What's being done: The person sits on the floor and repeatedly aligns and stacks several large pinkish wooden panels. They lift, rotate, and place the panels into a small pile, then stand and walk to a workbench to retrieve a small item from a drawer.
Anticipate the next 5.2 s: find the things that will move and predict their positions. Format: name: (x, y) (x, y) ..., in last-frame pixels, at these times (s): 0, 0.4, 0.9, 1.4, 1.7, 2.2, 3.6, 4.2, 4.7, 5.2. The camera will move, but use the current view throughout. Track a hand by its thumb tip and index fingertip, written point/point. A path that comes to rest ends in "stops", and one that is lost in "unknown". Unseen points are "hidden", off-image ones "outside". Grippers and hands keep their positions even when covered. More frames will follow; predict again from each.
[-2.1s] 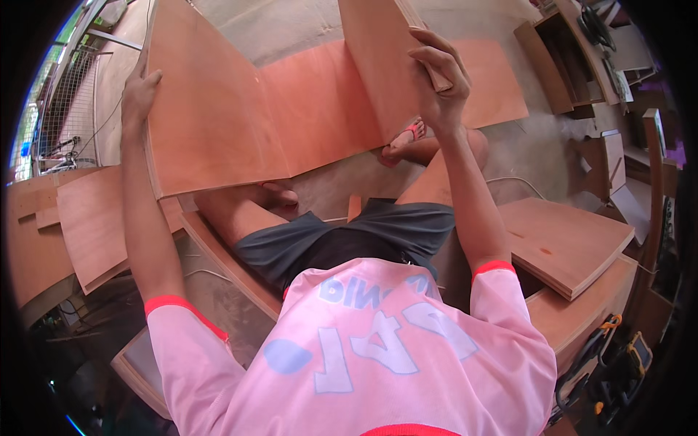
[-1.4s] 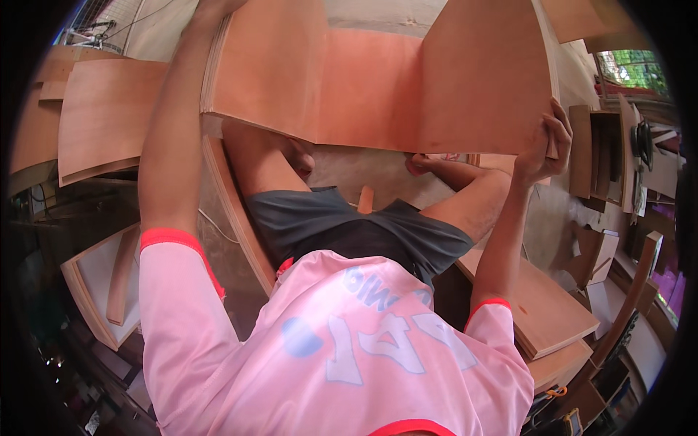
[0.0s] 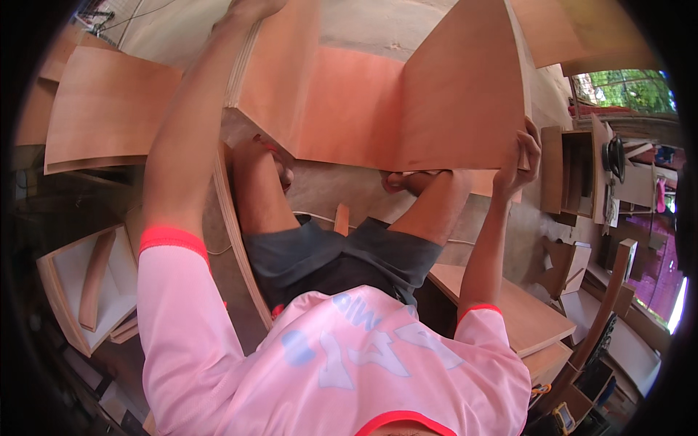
pinkish plywood panel: (278, 71) (279, 68) (279, 65) (292, 84) (292, 87) (286, 92) (284, 90) (285, 86) (285, 84) (282, 74)
pinkish plywood panel: (464, 93) (468, 105) (470, 106) (466, 110) (467, 107) (465, 106) (464, 103) (462, 99) (462, 97) (463, 92)
left hand: outside outside outside (278, 44)/outside (272, 39)/outside (266, 45)/outside (267, 39)/(266, 8) (270, 46)/(260, 3) (275, 54)/(258, 10) (264, 66)/(245, 24)

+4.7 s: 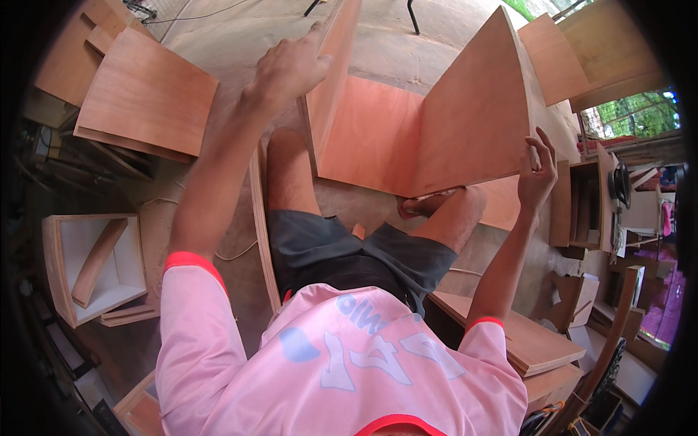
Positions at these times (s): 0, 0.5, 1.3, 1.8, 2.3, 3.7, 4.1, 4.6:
pinkish plywood panel: (328, 87) (328, 77) (321, 40) (310, 26) (310, 26) (353, 74) (357, 72) (340, 75)
pinkish plywood panel: (474, 114) (476, 111) (473, 102) (464, 109) (467, 107) (491, 130) (495, 135) (484, 140)
left hand: (325, 60)/(314, 24) (315, 67)/(302, 32) (312, 83)/(304, 41) (312, 94)/(311, 55) (311, 96)/(313, 56) (359, 71)/(372, 40) (354, 67)/(357, 45) (326, 52)/(331, 22)
right hand: (527, 148)/(526, 138) (528, 150)/(529, 140) (526, 136)/(526, 127) (518, 130)/(525, 117) (515, 119)/(515, 112) (520, 151)/(523, 134) (512, 146)/(517, 125) (511, 145)/(526, 141)

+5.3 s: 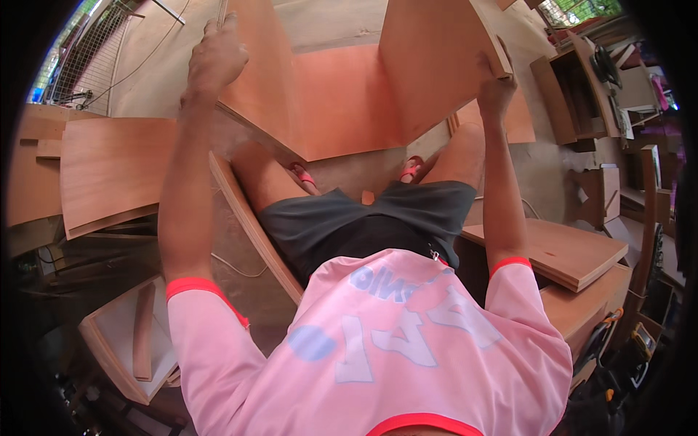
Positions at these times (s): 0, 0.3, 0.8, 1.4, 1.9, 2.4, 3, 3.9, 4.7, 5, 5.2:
pinkish plywood panel: (260, 76) (260, 70) (261, 61) (264, 60) (261, 62) (265, 62) (269, 60) (275, 58) (264, 55) (265, 54) (266, 60)
pinkish plywood panel: (436, 60) (435, 52) (436, 46) (439, 49) (434, 48) (433, 52) (433, 58) (441, 60) (436, 36) stops

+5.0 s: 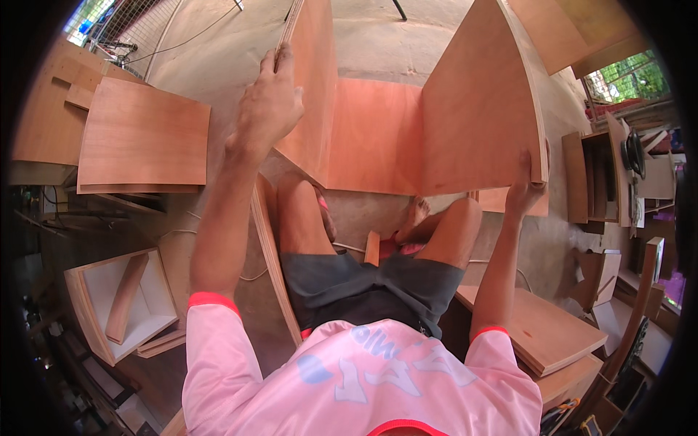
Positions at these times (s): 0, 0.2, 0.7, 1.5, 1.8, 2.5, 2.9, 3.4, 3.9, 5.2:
pinkish plywood panel: (311, 98) (311, 105) (317, 88) (320, 82) (317, 78) (309, 80) (304, 84) (300, 84) (297, 90) (303, 103)
left hand: (296, 87)/(281, 44) (294, 87)/(279, 44) (302, 87)/(288, 46) (299, 83)/(287, 39) (304, 86)/(293, 42) (287, 100)/(275, 58) (285, 110)/(272, 62) (277, 113)/(268, 77) (280, 114)/(265, 74) (288, 275)/(263, 255)

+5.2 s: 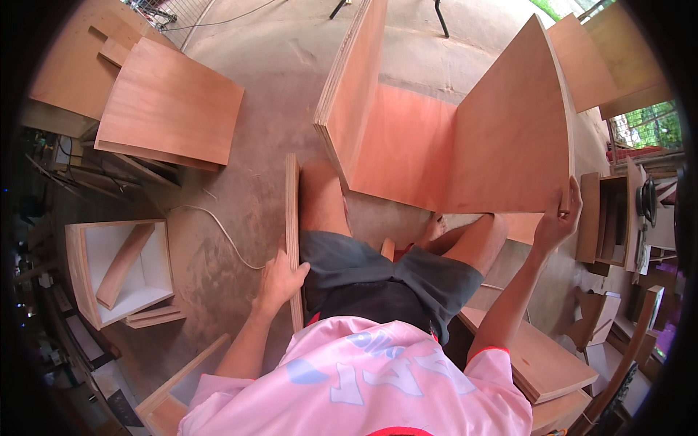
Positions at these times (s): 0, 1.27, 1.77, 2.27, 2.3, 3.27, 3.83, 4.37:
pinkish plywood panel: (510, 136) (516, 134) (514, 135) (516, 133) (516, 132) (548, 138) (525, 182) (499, 213)
pinkish plywood panel: (293, 240) (221, 229) (240, 139) hidden hidden hidden hidden (612, 186)
left hand: (305, 268)/(281, 244) (176, 248)/(167, 235) unknown
right hand: (559, 188)/(570, 179) (555, 186)/(566, 173) (558, 180)/(567, 163) (553, 176)/(563, 157) (552, 176)/(562, 157) (565, 189)/(575, 179) (559, 186)/(567, 176) (551, 182)/(558, 175)

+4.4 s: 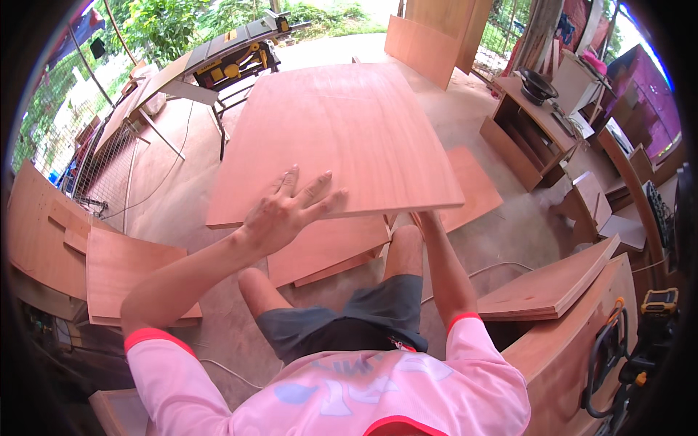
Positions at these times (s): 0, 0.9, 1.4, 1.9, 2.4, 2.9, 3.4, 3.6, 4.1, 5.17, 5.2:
pinkish plywood panel: (325, 242) (325, 242) (325, 242) (325, 242) (325, 242) (325, 242) (322, 233) (320, 233) (299, 238) (209, 226) (208, 227)
pinkish plywood panel: (395, 220) (397, 202) stops
pinkish plywood panel: (333, 142) (329, 126) (327, 134) (327, 134) (323, 134) (322, 144) (333, 139) (335, 134) (334, 129) (351, 126) (351, 126)
left hand: (301, 207)/(343, 190) (323, 176)/(357, 156) (322, 178)/(353, 158) (316, 182)/(349, 162) (315, 176)/(341, 156) (308, 178)/(329, 154) (351, 249)/(357, 257) (347, 250)/(362, 250) (312, 266)/(327, 261) (196, 269)/(203, 266) (196, 270)/(204, 267)
right hand: (401, 166)/(405, 156) (405, 169)/(439, 152) (405, 163)/(422, 152) (419, 186)/(428, 165) (413, 118)/(431, 116) (420, 118)/(435, 116) (423, 117)/(433, 119) (424, 118)/(433, 121) (422, 117)/(429, 119) (439, 121)/(442, 125) (440, 121)/(443, 124)

